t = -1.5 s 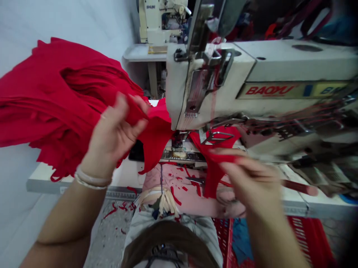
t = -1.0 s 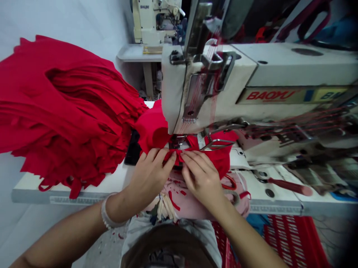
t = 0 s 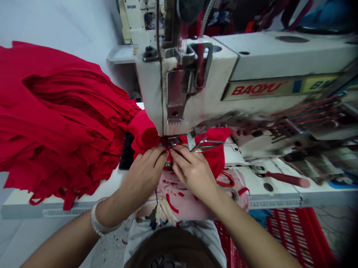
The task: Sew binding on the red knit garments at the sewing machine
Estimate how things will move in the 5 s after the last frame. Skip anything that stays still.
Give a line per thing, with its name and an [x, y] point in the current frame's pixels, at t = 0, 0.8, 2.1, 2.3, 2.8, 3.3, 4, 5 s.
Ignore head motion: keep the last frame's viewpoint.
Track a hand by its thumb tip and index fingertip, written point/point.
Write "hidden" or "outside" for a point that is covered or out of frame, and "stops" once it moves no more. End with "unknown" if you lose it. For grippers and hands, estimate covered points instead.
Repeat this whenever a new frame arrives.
red knit garment: [144, 132] [145, 130] [142, 128] [148, 128] [145, 128] [145, 127] [145, 128] [145, 125]
left hand: [161, 162]/[168, 153] [159, 159]/[167, 151] [69, 135]/[87, 141] [153, 155]/[158, 155] [160, 164]/[167, 154] [163, 166]/[169, 154] [161, 164]/[168, 154] [164, 161]/[171, 153]
right hand: [175, 159]/[169, 151] [178, 158]/[170, 151] [194, 169]/[189, 166] [177, 167]/[171, 161] [179, 166]/[175, 156] [175, 169]/[172, 157] [174, 162]/[170, 152] [175, 161]/[169, 152]

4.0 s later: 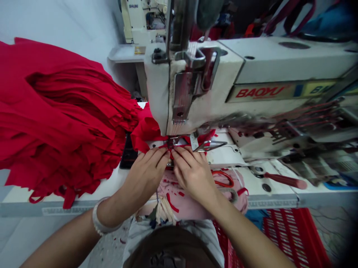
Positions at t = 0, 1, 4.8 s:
red knit garment: [147, 128] [147, 124] [146, 136]
left hand: [163, 163]/[169, 154] [165, 161]/[172, 153] [119, 149]/[126, 150]
right hand: [175, 162]/[171, 152] [175, 161]/[170, 152] [214, 177]/[209, 160]

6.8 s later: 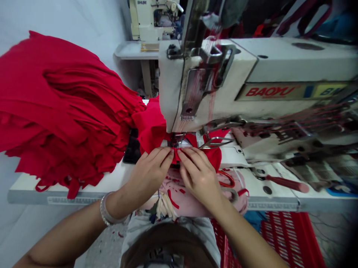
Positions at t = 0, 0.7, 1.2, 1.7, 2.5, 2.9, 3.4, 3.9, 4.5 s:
left hand: [167, 162]/[173, 153] [164, 161]/[174, 152] [165, 158]/[172, 151] [165, 156]/[173, 149] [160, 151]/[147, 140] [102, 146]/[103, 148] [166, 158]/[172, 154] [166, 164]/[172, 152] [169, 164]/[175, 153]
right hand: [183, 164]/[177, 152] [181, 164]/[176, 154] [179, 158]/[175, 148] [180, 156]/[173, 149] [200, 159]/[206, 153] [238, 178]/[242, 178] [190, 166]/[184, 155] [182, 164]/[178, 153] [181, 165]/[178, 154]

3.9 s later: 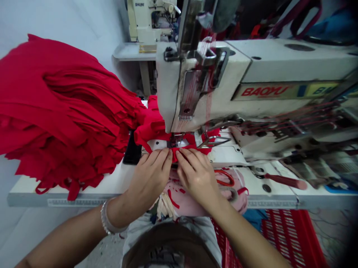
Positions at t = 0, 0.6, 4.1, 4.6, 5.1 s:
red knit garment: hidden hidden [150, 116] [159, 139] [155, 137]
left hand: [165, 163]/[171, 152] [168, 164]/[175, 153] [140, 123]/[139, 108] [164, 166]/[170, 159] [123, 147]/[116, 143]

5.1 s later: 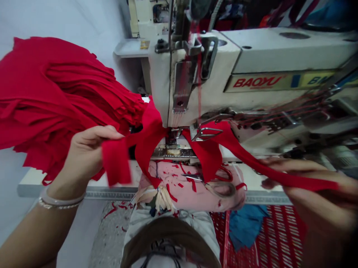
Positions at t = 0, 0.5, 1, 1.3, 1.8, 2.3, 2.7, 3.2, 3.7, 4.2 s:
left hand: [120, 140]/[115, 136] [163, 154]/[169, 148] [163, 158]/[171, 145] [166, 158]/[171, 148] [163, 158]/[172, 148] [164, 153]/[170, 145] [165, 152]/[171, 145] [163, 151]/[171, 143] [149, 146]/[138, 140] [141, 161]/[140, 157]
right hand: [286, 181]/[280, 183] [186, 160]/[179, 149] [181, 159]/[175, 147] [178, 160]/[174, 148] [182, 161]/[175, 151] [177, 154]/[172, 143] [178, 151]/[172, 144] [180, 151]/[173, 143] [208, 149]/[217, 144] [219, 166]/[225, 160]

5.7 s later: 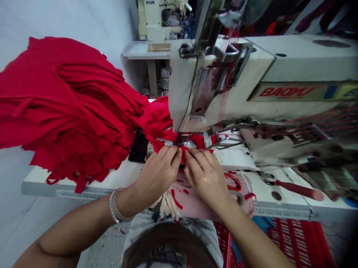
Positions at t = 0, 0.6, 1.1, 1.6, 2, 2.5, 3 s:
left hand: [175, 162]/[180, 151] [173, 165]/[180, 153] [170, 164]/[177, 152] [172, 164]/[179, 153] [172, 160]/[178, 149] [172, 156]/[178, 149] [169, 154]/[177, 147]
right hand: [188, 162]/[183, 154] [194, 162]/[187, 151] [186, 165]/[182, 152] [185, 167]/[180, 155] [185, 162]/[180, 151] [185, 155]/[179, 149] [188, 156]/[179, 147]

